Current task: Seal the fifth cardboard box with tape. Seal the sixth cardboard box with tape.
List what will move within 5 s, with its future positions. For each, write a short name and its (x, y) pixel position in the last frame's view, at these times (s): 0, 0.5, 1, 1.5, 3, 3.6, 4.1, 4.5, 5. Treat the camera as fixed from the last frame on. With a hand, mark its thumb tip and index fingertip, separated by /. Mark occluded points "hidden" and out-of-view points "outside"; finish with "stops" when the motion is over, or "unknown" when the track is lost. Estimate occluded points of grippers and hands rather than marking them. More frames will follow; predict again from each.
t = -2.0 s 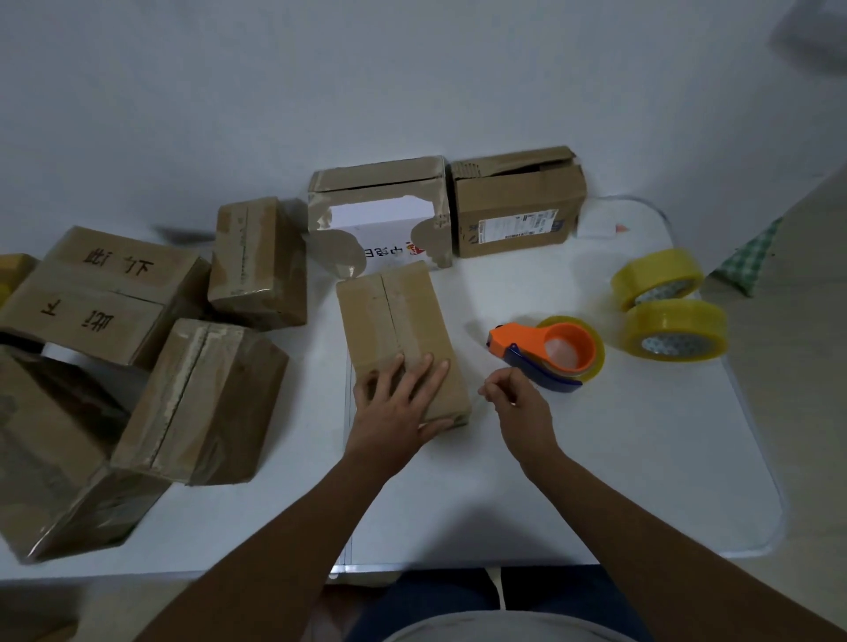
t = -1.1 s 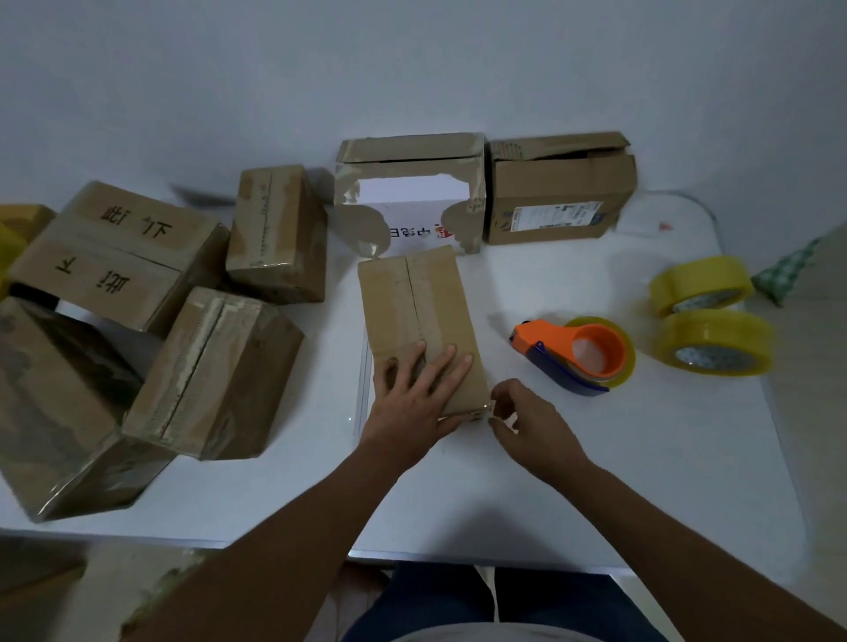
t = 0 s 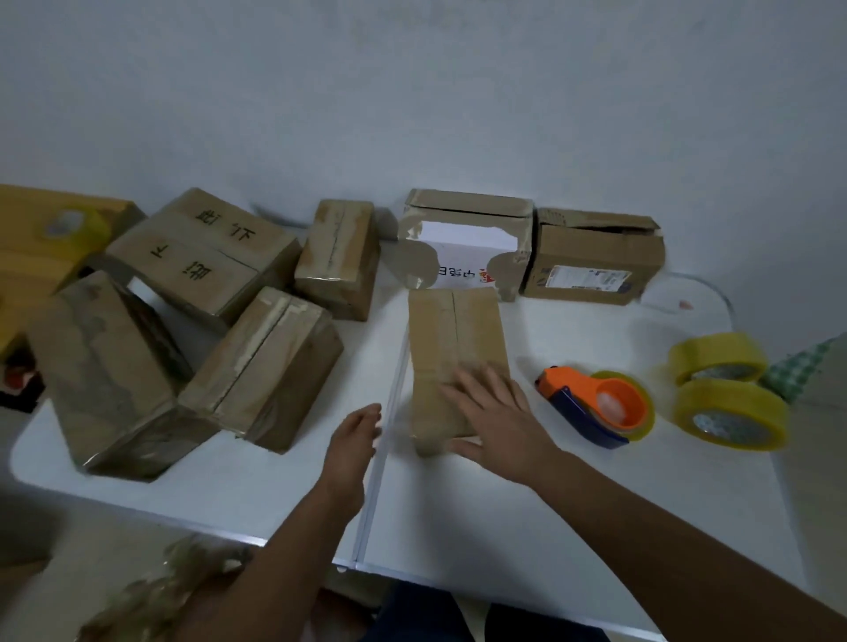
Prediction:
long plain brown cardboard box: (458, 367) (462, 385) (462, 385) (462, 385) (445, 389) (357, 375) (348, 374) stops
orange and blue tape dispenser: (596, 405) (596, 405) (596, 405) (596, 405) (596, 405) (596, 400) (598, 383) (694, 275) (712, 280)
left hand: (374, 410)/(382, 406) (380, 449)/(392, 450) (379, 440)/(386, 442) (402, 437)/(407, 431) (383, 406)/(389, 380) (401, 397)/(416, 355) (476, 368)/(492, 341) (576, 283)/(590, 242) (587, 280)/(598, 248)
right hand: (445, 439)/(443, 384) (426, 470)/(438, 411) (419, 460)/(434, 406) (426, 468)/(435, 404) (485, 389)/(484, 389) (571, 410)/(582, 394) (608, 388)/(613, 392) (744, 262)/(717, 281) (761, 266)/(747, 292)

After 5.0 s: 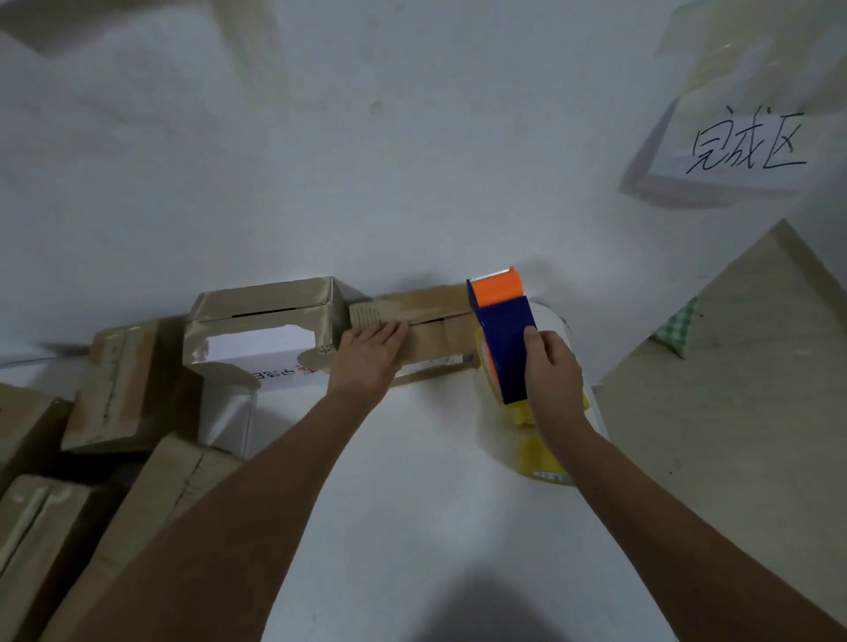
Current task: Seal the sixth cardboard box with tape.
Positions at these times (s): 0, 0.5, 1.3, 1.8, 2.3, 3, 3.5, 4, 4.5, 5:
small brown cardboard box with shipping label: (416, 330) (401, 489) (386, 560) (485, 570) stops
orange and blue tape dispenser: (506, 338) (414, 475) (358, 580) (370, 585) (367, 590) (401, 567) (431, 545) (524, 588) (511, 586) (506, 584)
left hand: (398, 357)/(403, 317) (369, 536)/(383, 478) (321, 585)/(336, 561) (284, 536)/(319, 547) (307, 548)/(318, 553) (218, 540)/(225, 558) (303, 502)/(304, 501) (361, 504)/(364, 508) (392, 520)/(399, 526) (416, 554)/(402, 477)
right hand: (530, 328)/(522, 360) (417, 421)/(450, 467) (343, 529)/(389, 548) (357, 546)/(398, 548) (355, 546)/(395, 555) (365, 527)/(423, 526) (414, 491)/(471, 514) (491, 530)/(557, 559) (484, 535)/(542, 558) (481, 531)/(538, 560)

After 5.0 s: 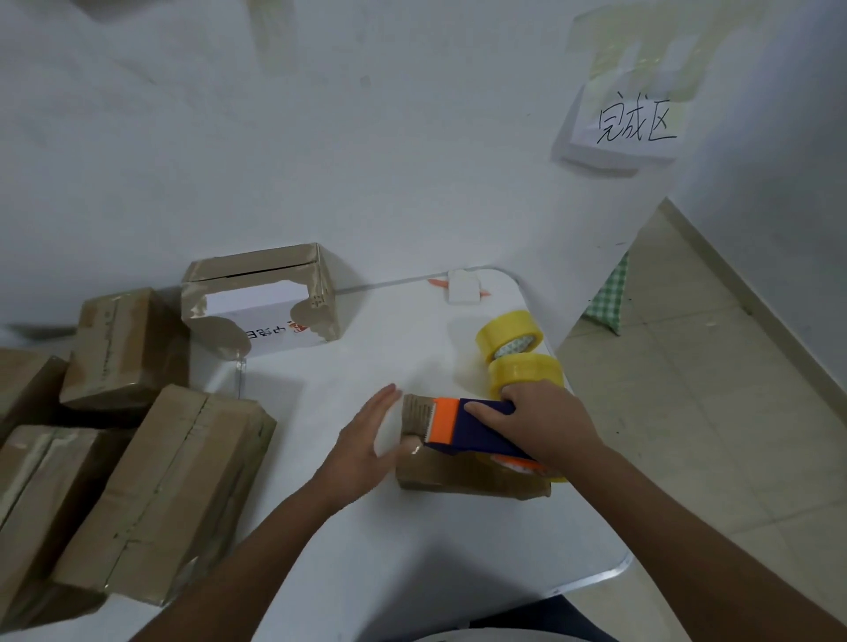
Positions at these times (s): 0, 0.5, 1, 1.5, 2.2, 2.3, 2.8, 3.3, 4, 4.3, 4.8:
small brown cardboard box with shipping label: (474, 450) (435, 465) (390, 480) (411, 481) (388, 481) (372, 484) (371, 481) (339, 479) stops
orange and blue tape dispenser: (492, 434) (446, 453) (403, 468) (474, 476) (489, 472) (471, 473) (467, 470) (436, 474) (474, 477) (466, 487) (500, 489)
left hand: (418, 434)/(398, 387) (398, 507)/(396, 414) (354, 531)/(346, 429) (378, 532)/(370, 432) (355, 538)/(348, 432) (341, 534)/(331, 434) (346, 451)/(337, 412) (340, 454)/(343, 411) (376, 483)/(364, 425) (411, 526)/(395, 431) (410, 522)/(396, 436)
right hand: (470, 400)/(514, 420) (416, 422)/(464, 435) (364, 442)/(412, 445) (426, 449)/(478, 448) (457, 450)/(496, 455) (437, 452)/(478, 455) (439, 451)/(471, 454) (412, 452)/(450, 459) (455, 453)/(479, 463) (449, 460)/(474, 472) (484, 469)/(507, 478)

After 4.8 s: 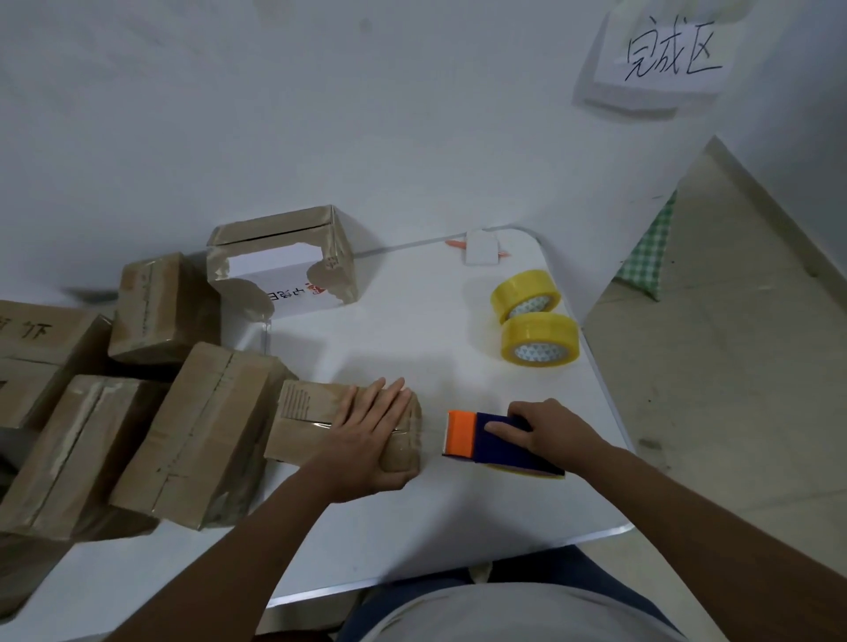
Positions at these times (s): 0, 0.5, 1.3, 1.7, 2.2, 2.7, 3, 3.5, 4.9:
small brown cardboard box with shipping label: (344, 428) (353, 440) (347, 434) (358, 398) (342, 387) (335, 370) (352, 367) (360, 357) (360, 357)
orange and blue tape dispenser: (504, 443) (501, 436) (479, 424) (489, 394) (479, 399) (479, 399) (478, 396) (480, 394) (451, 394)
left hand: (416, 470)/(404, 391) (428, 416)/(402, 374) (424, 433)/(407, 390) (419, 444)/(438, 385) (392, 461)/(375, 385) (355, 450)/(369, 376) (348, 443)/(372, 384) (358, 449)/(370, 388) (394, 368)/(404, 371)
right hand: (488, 424)/(513, 434) (486, 422)/(509, 423) (459, 400)/(483, 401) (480, 406)/(488, 396) (413, 452)/(389, 462) (439, 432)/(417, 434) (481, 396)/(485, 402) (458, 406)/(457, 397) (448, 357)/(464, 382)

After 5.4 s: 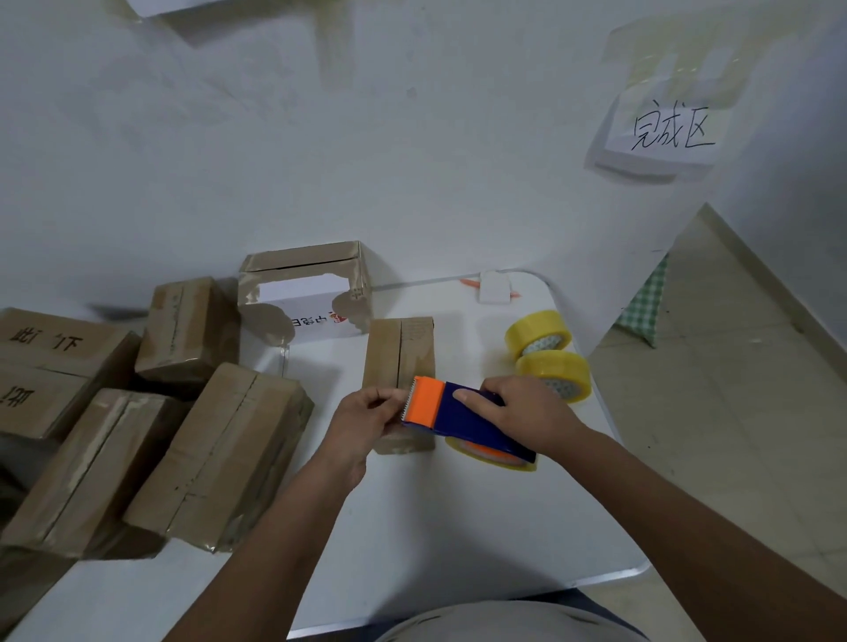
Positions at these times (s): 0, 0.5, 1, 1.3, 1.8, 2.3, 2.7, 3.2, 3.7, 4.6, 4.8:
orange and blue tape dispenser: (471, 422) (487, 425) (505, 420) (508, 420) (503, 418) (471, 427) (478, 432) (481, 433) (474, 435) (525, 441) (522, 438)
left hand: (396, 396)/(406, 398) (351, 402)/(356, 409) (320, 402)/(325, 415) (326, 419)/(330, 425) (350, 420)/(337, 432) (346, 413)/(319, 419) (355, 408)/(331, 412) (298, 409)/(310, 424) (332, 444)/(367, 424) (423, 404)/(434, 370) (424, 401)/(426, 364)
right hand: (459, 390)/(480, 407) (456, 396)/(488, 409) (477, 394)/(513, 410) (481, 391)/(514, 410) (474, 397)/(511, 410) (447, 400)/(485, 414) (458, 408)/(495, 419) (460, 405)/(500, 425) (457, 409)/(492, 425) (507, 421)/(538, 437) (501, 417)/(537, 436)

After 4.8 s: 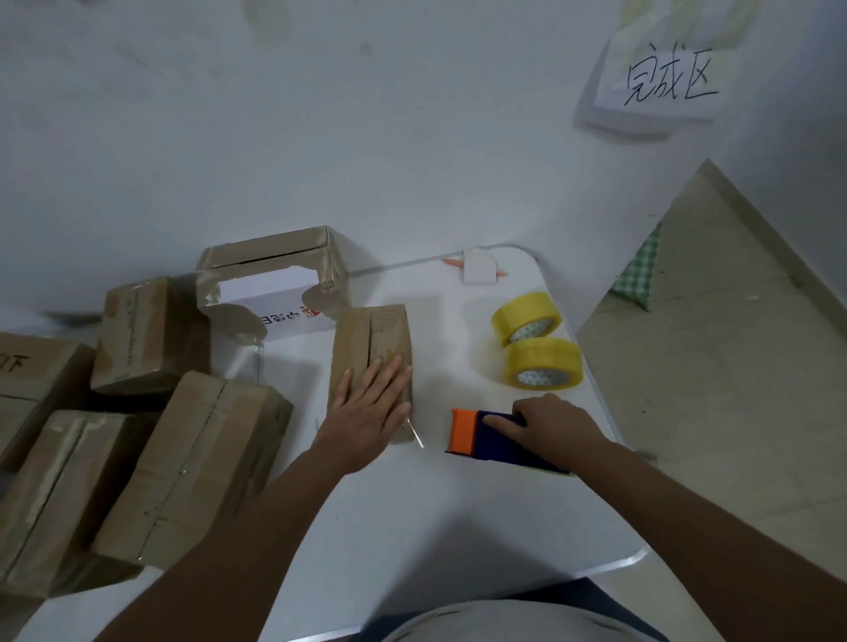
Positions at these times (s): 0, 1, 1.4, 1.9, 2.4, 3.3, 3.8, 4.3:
small brown cardboard box with shipping label: (371, 373) (348, 375) (357, 376) (367, 380) (350, 406) stops
orange and blue tape dispenser: (510, 439) (529, 406) (475, 411) (477, 423) stops
left hand: (403, 405)/(404, 363) (403, 404)/(400, 404) (401, 409)/(412, 407) (406, 420)/(415, 413) (397, 461)/(398, 415) (400, 459)/(385, 409) stops
right hand: (487, 416)/(526, 433) (509, 389)/(530, 394) (456, 420)/(478, 414) (434, 426)/(433, 433) (432, 436)/(433, 445) (408, 417)/(407, 426) (400, 421)/(401, 421) (399, 447)/(394, 421)

